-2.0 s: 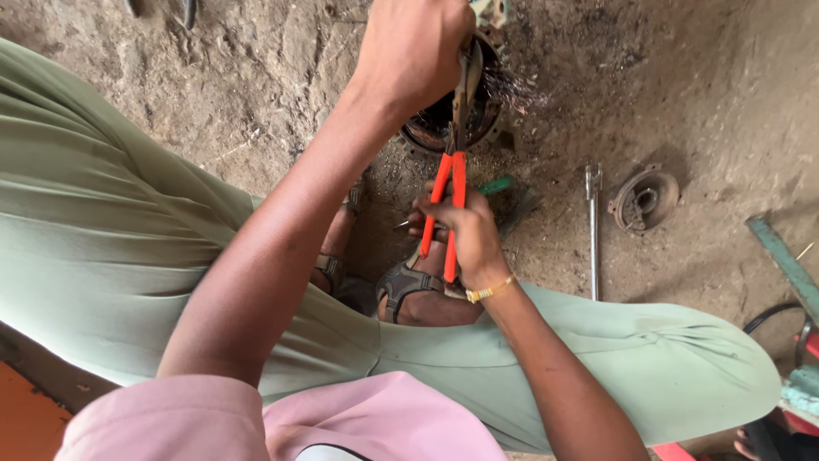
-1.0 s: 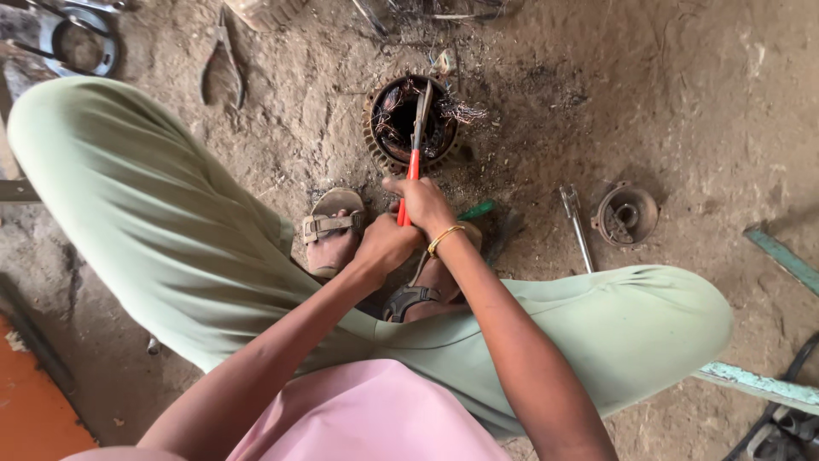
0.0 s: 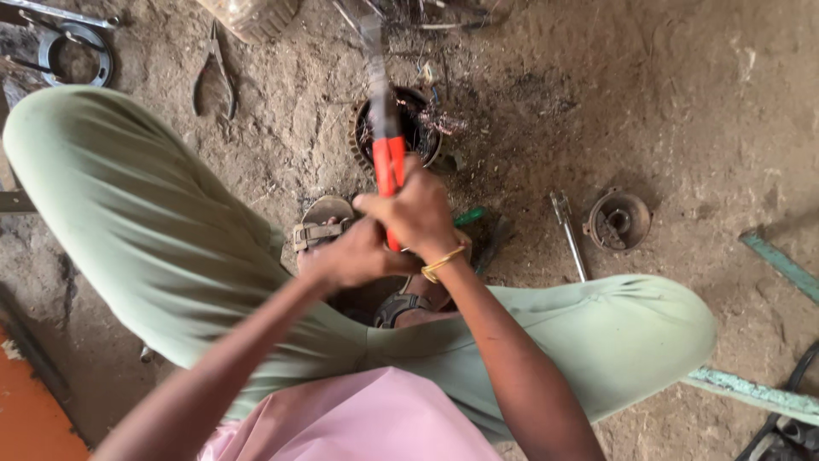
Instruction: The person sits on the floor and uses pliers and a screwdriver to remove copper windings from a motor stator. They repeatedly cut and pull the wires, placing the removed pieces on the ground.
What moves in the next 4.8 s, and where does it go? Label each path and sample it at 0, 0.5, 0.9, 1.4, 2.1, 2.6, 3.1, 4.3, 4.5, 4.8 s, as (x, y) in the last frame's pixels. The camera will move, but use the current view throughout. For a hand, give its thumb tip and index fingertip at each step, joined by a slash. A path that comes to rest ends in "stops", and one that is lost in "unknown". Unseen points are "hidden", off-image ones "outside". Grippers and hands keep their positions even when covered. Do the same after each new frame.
orange-handled metal snips: (386, 141) (558, 139) (504, 130) (495, 125) (508, 142) (505, 142) (513, 146) (502, 164) stops
small motor stator with copper windings: (397, 131) (406, 142) (403, 145) (406, 144) (400, 128) (399, 127) (394, 131) (396, 139) stops
left hand: (409, 265)/(410, 233) (396, 109)/(408, 90) (396, 120)/(416, 88) (400, 98)/(409, 100) (432, 154)/(413, 125) (437, 167)/(421, 110) (447, 165)/(427, 101) (422, 139)/(408, 140) (417, 137)/(405, 141) (417, 133)/(410, 128)
right hand: (367, 197)/(391, 187) (514, 162)/(510, 158) (467, 163)/(468, 157) (461, 158)/(456, 156) (482, 168)/(469, 166) (481, 169)/(466, 169) (491, 175)/(475, 172) (482, 187)/(468, 186) (479, 187)/(468, 190) (475, 185)/(468, 192)

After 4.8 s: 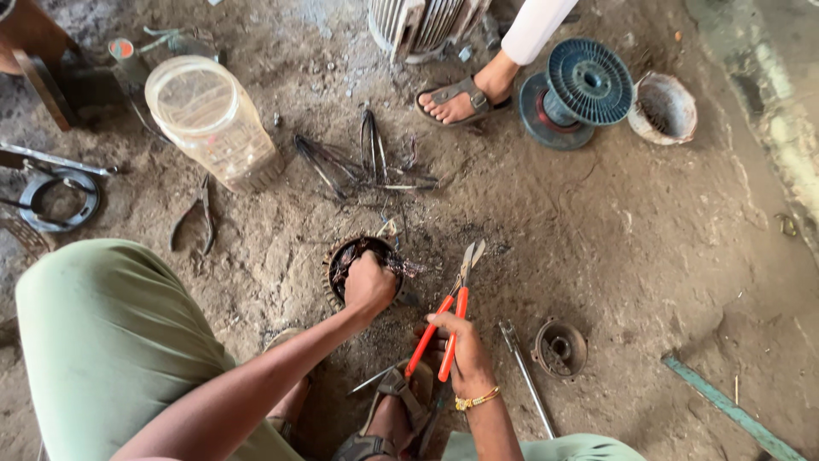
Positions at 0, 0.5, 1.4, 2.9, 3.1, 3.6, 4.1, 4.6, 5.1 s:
orange-handled metal snips: (454, 300) (450, 299) (445, 289) (433, 300) (433, 301) (441, 270) (446, 285) (450, 298) (468, 321)
small motor stator with copper windings: (363, 271) (368, 270) (370, 270) (363, 271) (364, 270) (363, 257) (361, 252) (364, 264) (365, 275)
left hand: (382, 268)/(375, 262) (389, 263)/(377, 260) (388, 260)/(382, 257) (413, 258)/(381, 276) (413, 264)/(382, 276) (411, 259)/(398, 259) (417, 260)/(407, 260) (421, 274)/(407, 268) (385, 211)/(366, 199)
right hand: (435, 316)/(429, 322) (433, 312)/(428, 312) (425, 311)/(423, 318) (415, 317)/(415, 338) (416, 317)/(416, 339) (423, 287)/(422, 301) unknown

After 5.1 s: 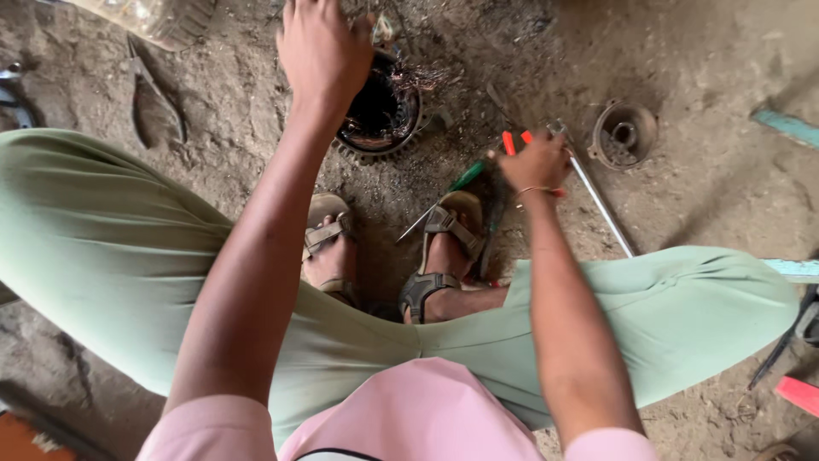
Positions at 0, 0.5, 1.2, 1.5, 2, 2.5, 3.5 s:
green-handled screwdriver: (445, 196) (445, 196) (441, 34) (489, 1) outside outside outside
small motor stator with copper windings: (376, 108) (376, 100) (388, 95) (392, 98) stops
left hand: (374, 3)/outside outside/(349, 35) (336, 13)/(354, 40) (346, 16)/(366, 52) (347, 16)/(368, 58) (351, 19)/(371, 57) (353, 27)/(356, 38)
right hand: (485, 154)/(532, 135) (457, 162)/(451, 153) (514, 29)/(518, 8) outside (551, 7)/outside (529, 4)/outside outside

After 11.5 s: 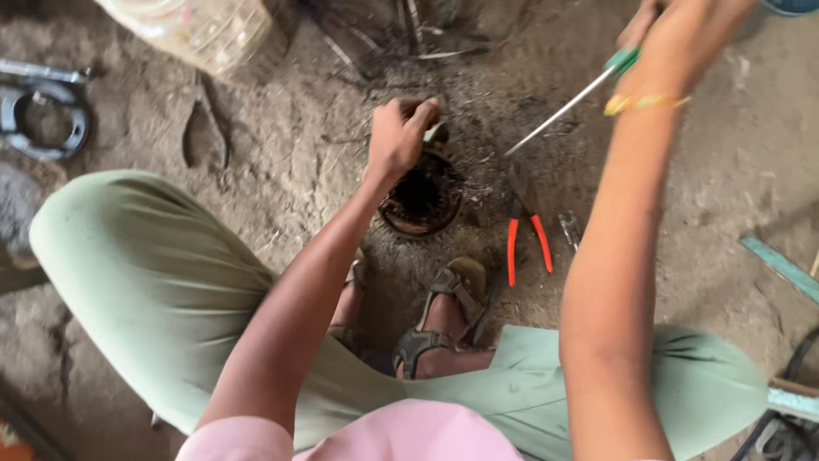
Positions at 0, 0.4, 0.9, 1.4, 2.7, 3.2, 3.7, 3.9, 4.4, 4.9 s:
orange-handled metal snips: (525, 224) (525, 224) (514, 229) (454, 260) (423, 238) (420, 225) (407, 224) (402, 224) (391, 224) (405, 217)
green-handled screwdriver: (601, 79) (499, 176) stops
left hand: (437, 95)/(432, 111) (441, 90)/(437, 103) (440, 71)/(440, 88) (440, 72)/(435, 88) (423, 105)/(417, 113) (377, 207)/(379, 222) (393, 232)/(394, 237) (401, 231)/(402, 236) (379, 255)/(383, 256) (410, 261)/(411, 263)
right hand: outside (532, 191)/(569, 177) (506, 215)/(507, 221) (460, 263)/(455, 256) (417, 239)/(413, 253) (402, 227)/(409, 236) (410, 241)/(416, 240) (427, 238)/(433, 233) (358, 249)/(364, 236) (365, 246)/(396, 267)

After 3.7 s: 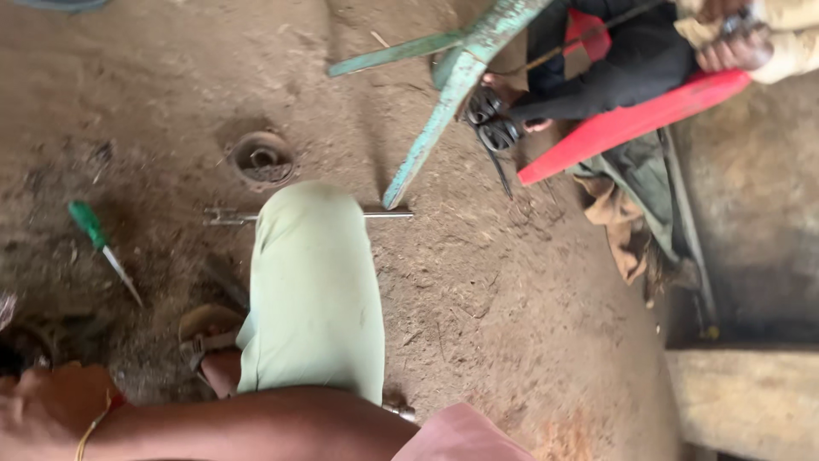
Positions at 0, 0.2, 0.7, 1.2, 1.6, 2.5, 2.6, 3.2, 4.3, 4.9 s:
orange-handled metal snips: (36, 383) (35, 388) (34, 400) (40, 377) (48, 376) (37, 377) (34, 378) (34, 372) (45, 361) (34, 363)
left hand: (98, 384)/(120, 380) (98, 375)/(119, 372) (84, 423)/(103, 413) (113, 386)/(129, 382) (108, 390)/(125, 388) (92, 387)/(119, 374) (91, 388)/(117, 373) (100, 392)/(116, 380) (126, 368)/(121, 383) (107, 379)/(123, 382)
right hand: outside/(21, 393) (0, 387)/(21, 370) outside/(21, 443) (32, 448)/(118, 404) (47, 445)/(119, 392) (27, 441)/(107, 393) (22, 447)/(106, 401) (43, 434)/(118, 372) (94, 386)/(71, 400) (64, 400)/(90, 395)

